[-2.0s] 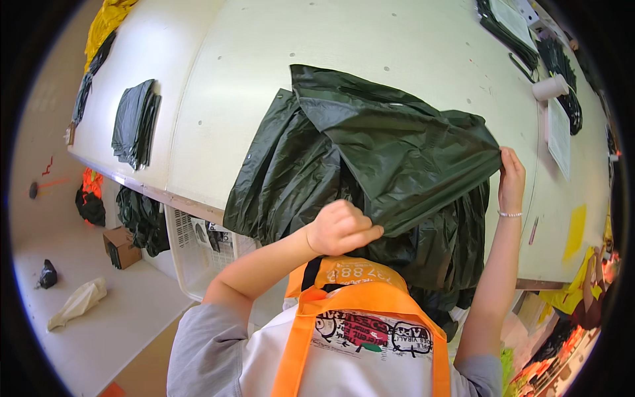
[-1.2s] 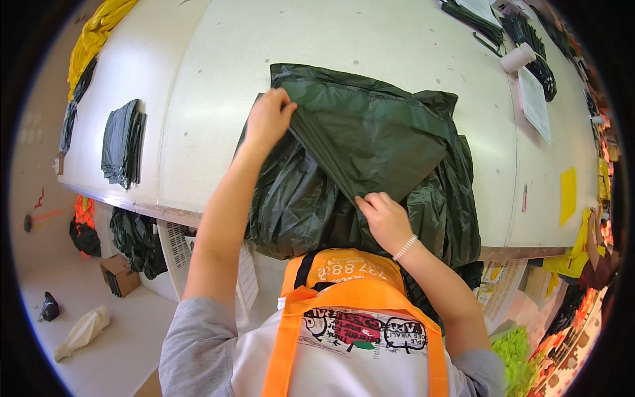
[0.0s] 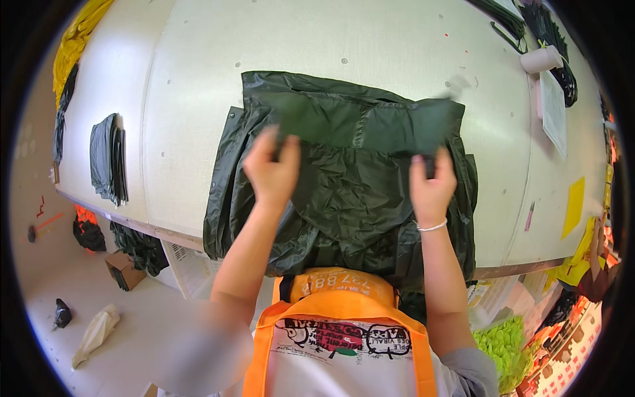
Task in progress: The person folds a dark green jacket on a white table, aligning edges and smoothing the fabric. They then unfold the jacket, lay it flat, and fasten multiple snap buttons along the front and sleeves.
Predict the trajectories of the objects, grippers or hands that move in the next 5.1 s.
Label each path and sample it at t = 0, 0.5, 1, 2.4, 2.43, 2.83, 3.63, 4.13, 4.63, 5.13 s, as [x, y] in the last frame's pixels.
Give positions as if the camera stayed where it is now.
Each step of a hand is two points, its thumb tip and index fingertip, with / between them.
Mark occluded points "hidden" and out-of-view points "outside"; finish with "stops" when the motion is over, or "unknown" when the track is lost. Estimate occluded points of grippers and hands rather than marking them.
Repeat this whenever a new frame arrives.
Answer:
dark green jacket: [345, 181] [340, 186] [334, 188] [341, 187] [339, 188] [340, 186] [342, 189] [348, 183] [347, 179] [356, 182]
left hand: [297, 141]/[292, 124] [342, 175]/[353, 154] [355, 164]/[361, 131] [339, 172]/[344, 159] [339, 171]/[343, 158] [341, 162]/[341, 147] [340, 122]/[339, 111] [330, 81]/[332, 74] [348, 118]/[361, 102] [387, 117]/[384, 101]
right hand: [417, 160]/[422, 145] [372, 130]/[371, 111] [363, 175]/[363, 142] [356, 159]/[363, 155] [356, 160]/[362, 156] [356, 145]/[360, 142] [357, 130]/[360, 116] [360, 125]/[361, 118] [367, 95]/[381, 95] [399, 111]/[400, 100]

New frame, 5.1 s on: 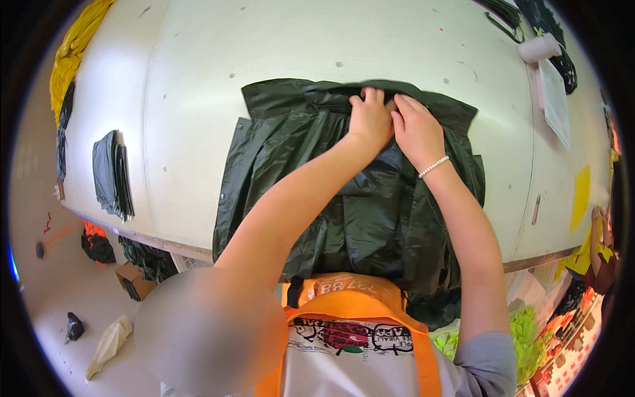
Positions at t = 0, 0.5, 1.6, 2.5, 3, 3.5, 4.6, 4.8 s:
pink thread snips: [536, 209] [536, 209] [536, 209] [536, 209] [502, 149] [255, 148] [426, 131] [492, 170]
left hand: [387, 119]/[383, 103] [409, 113]/[401, 102] [330, 98]/[325, 103] [255, 150]/[231, 143] [259, 144]/[258, 146] [266, 141]/[263, 140] [254, 135]/[226, 121] [362, 111]/[351, 77]
right hand: [398, 114]/[399, 101] [424, 114]/[426, 109] [438, 114]/[441, 115] [537, 202]/[547, 208] [498, 154]/[501, 149] [291, 142]/[291, 125] [421, 132]/[428, 124] [480, 163]/[489, 161]

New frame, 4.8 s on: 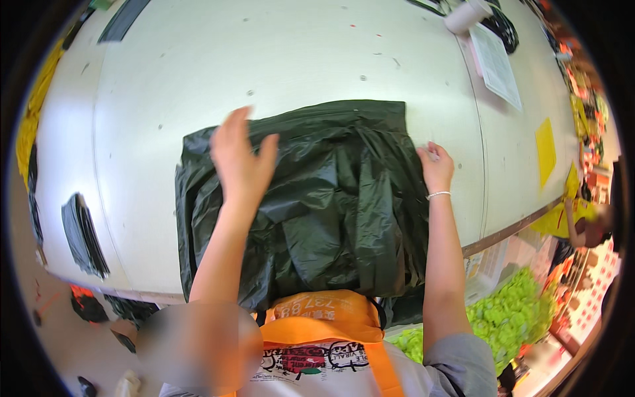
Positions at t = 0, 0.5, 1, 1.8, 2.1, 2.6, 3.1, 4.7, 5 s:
dark green jacket: [308, 203] [316, 215] [325, 210] [341, 209] [345, 208] [320, 212] [331, 289] [179, 236] [249, 172]
pink thread snips: [433, 154] [438, 134] [459, 120] [439, 134] [442, 125] [485, 158] stops
left hand: [269, 137]/[249, 108] [400, 134]/[391, 124] [410, 130]/[403, 128] [410, 121]/[408, 125] [401, 117]/[396, 110] [363, 204]/[341, 186] [402, 364]/[395, 363] unknown
right hand: [420, 150]/[430, 145] [411, 136]/[410, 134] [432, 118]/[425, 124] [419, 136]/[423, 130] [435, 127]/[437, 124] [433, 183]/[439, 171] [375, 237]/[364, 222] unknown

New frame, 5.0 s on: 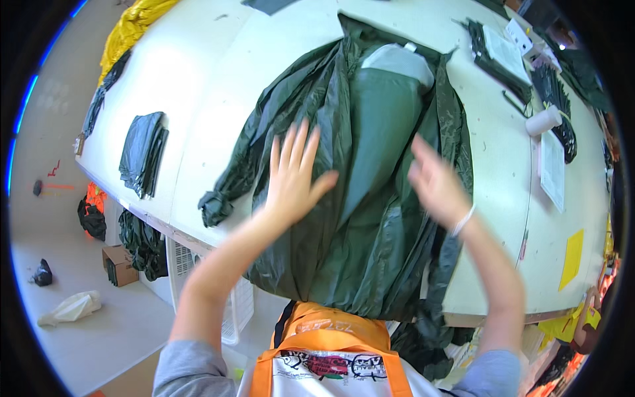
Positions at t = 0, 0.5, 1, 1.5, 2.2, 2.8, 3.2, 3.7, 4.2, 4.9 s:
dark green jacket: [362, 174] [362, 174] [352, 203] [348, 208] [355, 206] [359, 214] [363, 209] [362, 211] [394, 198] [369, 214]
left hand: [333, 184]/[313, 138] [313, 240]/[303, 211] [279, 214]/[297, 217] [311, 263]/[323, 288] [308, 250]/[318, 252] [310, 276]/[312, 285] [309, 233]/[304, 237] [299, 244]/[316, 233] [319, 256]/[328, 246] [305, 208]/[305, 227]
right hand: [417, 179]/[421, 147] [404, 255]/[419, 233] [309, 236]/[307, 226] [339, 245]/[340, 241] [348, 267]/[342, 270] [331, 251]/[335, 261] [306, 258]/[307, 253] [328, 268]/[327, 267] [344, 267]/[344, 266] [517, 245]/[518, 241]

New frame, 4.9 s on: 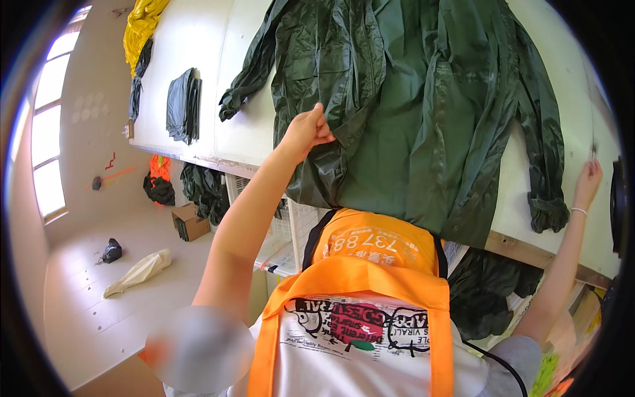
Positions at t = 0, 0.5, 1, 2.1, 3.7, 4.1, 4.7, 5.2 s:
dark green jacket: [397, 104] [400, 100] [411, 98] [401, 97] [398, 86] stops
pink thread snips: [593, 157] [360, 181] [377, 180] [293, 158] [338, 124] [279, 76] [269, 58] [268, 53]
left hand: [320, 106]/[325, 127] [320, 138]/[314, 125] [364, 161]/[352, 136] [300, 152]/[298, 152] [137, 214]/[141, 213] [103, 224]/[105, 222] [77, 219]/[80, 216] [89, 232]/[92, 230]
right hand: [585, 161]/[587, 159] [368, 181]/[373, 175] [392, 176]/[392, 179] [318, 157]/[320, 147] [343, 116]/[355, 109] [308, 79]/[315, 66] [294, 70]/[298, 63] [301, 60]/[308, 58]

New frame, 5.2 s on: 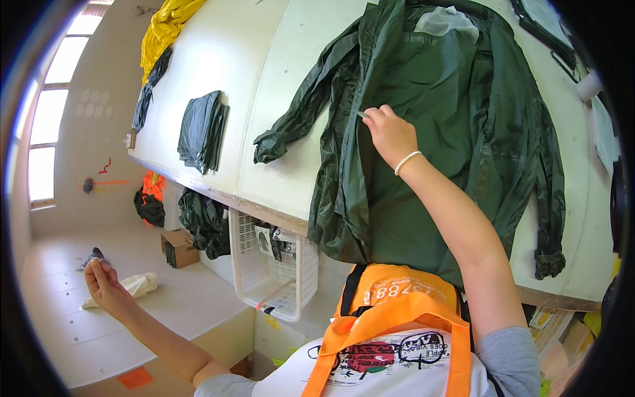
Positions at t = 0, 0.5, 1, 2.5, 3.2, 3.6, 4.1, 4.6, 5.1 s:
dark green jacket: [427, 139] [427, 139] [427, 139] [427, 154] [432, 157] [430, 157] [418, 159] stops
pink thread snips: [364, 116] [583, 188] hidden hidden [578, 245] stops
left hand: [94, 263]/[97, 261] [238, 342]/[237, 345] [294, 341]/[296, 347] [403, 216]/[407, 218] [403, 226]/[402, 228] [414, 231]/[420, 234] [431, 231]/[432, 230] [422, 233]/[425, 235] [422, 234]/[425, 237]
right hand: [366, 120]/[371, 119] [581, 189]/[582, 186] [590, 196]/[598, 198] [424, 218]/[433, 212] [493, 237]/[498, 237] [469, 246]/[472, 249] [428, 249]/[427, 254] [434, 246]/[433, 248] [432, 245]/[431, 248]

